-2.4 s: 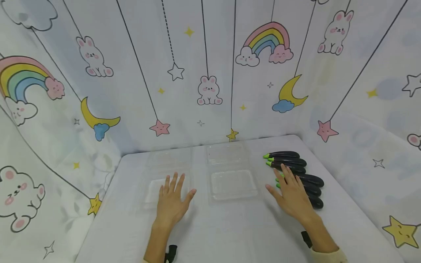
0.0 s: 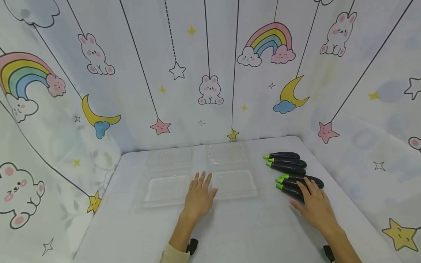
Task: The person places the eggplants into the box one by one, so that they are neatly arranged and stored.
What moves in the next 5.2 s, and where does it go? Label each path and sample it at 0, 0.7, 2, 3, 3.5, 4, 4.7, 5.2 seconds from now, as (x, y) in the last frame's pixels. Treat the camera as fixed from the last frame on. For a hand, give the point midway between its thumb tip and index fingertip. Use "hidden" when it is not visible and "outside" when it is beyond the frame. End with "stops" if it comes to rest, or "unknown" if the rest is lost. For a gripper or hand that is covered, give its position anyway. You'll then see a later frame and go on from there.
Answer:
dark eggplant with green stem: (299, 195) (299, 195) (295, 190) (289, 181) (282, 177) (277, 175) (265, 171) (257, 170)
right hand: (296, 193) (301, 196) (302, 194) (297, 183) (290, 180) (283, 177) (271, 172) (263, 171)

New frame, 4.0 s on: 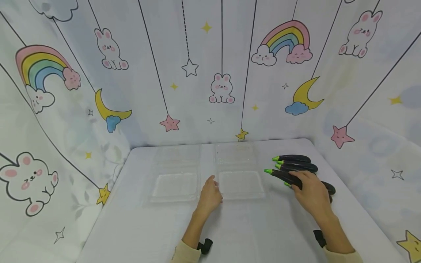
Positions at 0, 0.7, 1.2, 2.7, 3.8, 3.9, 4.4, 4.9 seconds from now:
dark eggplant with green stem: (288, 178) (276, 174) (267, 172) (249, 167) (241, 169) stops
right hand: (294, 180) (282, 175) (273, 173) (254, 167) (246, 169) stops

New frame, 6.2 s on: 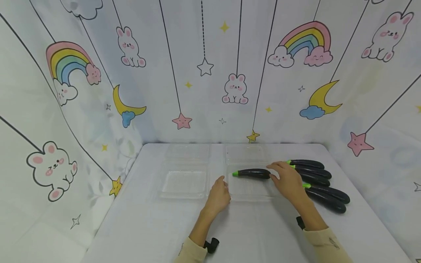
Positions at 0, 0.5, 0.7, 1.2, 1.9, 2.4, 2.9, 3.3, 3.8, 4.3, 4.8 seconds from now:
dark eggplant with green stem: (322, 199) (322, 199) (322, 199) (322, 199) (322, 199) (322, 199) (321, 198) (321, 197) (320, 197) (319, 194) (318, 189)
right hand: (271, 172) (283, 177) (286, 178) (295, 181) (308, 186) (314, 193) (319, 197) (322, 197) (322, 197) (321, 195) (319, 191)

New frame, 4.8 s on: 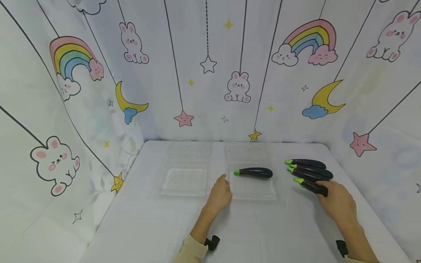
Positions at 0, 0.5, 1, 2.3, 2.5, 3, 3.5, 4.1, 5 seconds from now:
dark eggplant with green stem: (320, 189) (313, 184) (307, 181) (287, 176) (284, 176) (277, 175) (271, 175) (264, 175) (257, 174)
right hand: (321, 191) (314, 185) (308, 182) (290, 178) (287, 178) (280, 177) (274, 176) (267, 175) (260, 175)

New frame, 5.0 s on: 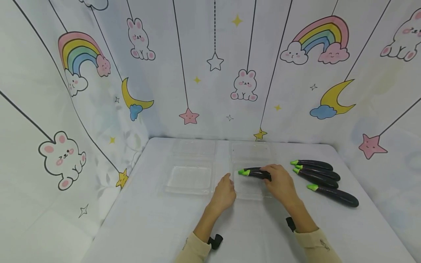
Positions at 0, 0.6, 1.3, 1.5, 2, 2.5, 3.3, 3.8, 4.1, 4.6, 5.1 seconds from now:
right hand: (266, 175) (262, 178) (261, 180) (262, 180) (262, 180) (267, 177) (283, 177) (293, 179) (299, 182) (311, 186) (322, 189)

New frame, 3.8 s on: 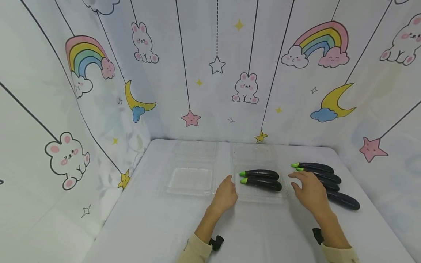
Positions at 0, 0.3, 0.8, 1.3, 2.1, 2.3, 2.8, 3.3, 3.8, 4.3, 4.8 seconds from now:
dark eggplant with green stem: (337, 197) (337, 197) (337, 197) (337, 197) (336, 196) (336, 196) (336, 199) (337, 197) (336, 193) (335, 190) (331, 187)
right hand: (294, 181) (300, 184) (312, 188) (323, 191) (334, 196) (336, 196) (337, 201) (338, 200) (337, 195) (335, 191) (331, 190)

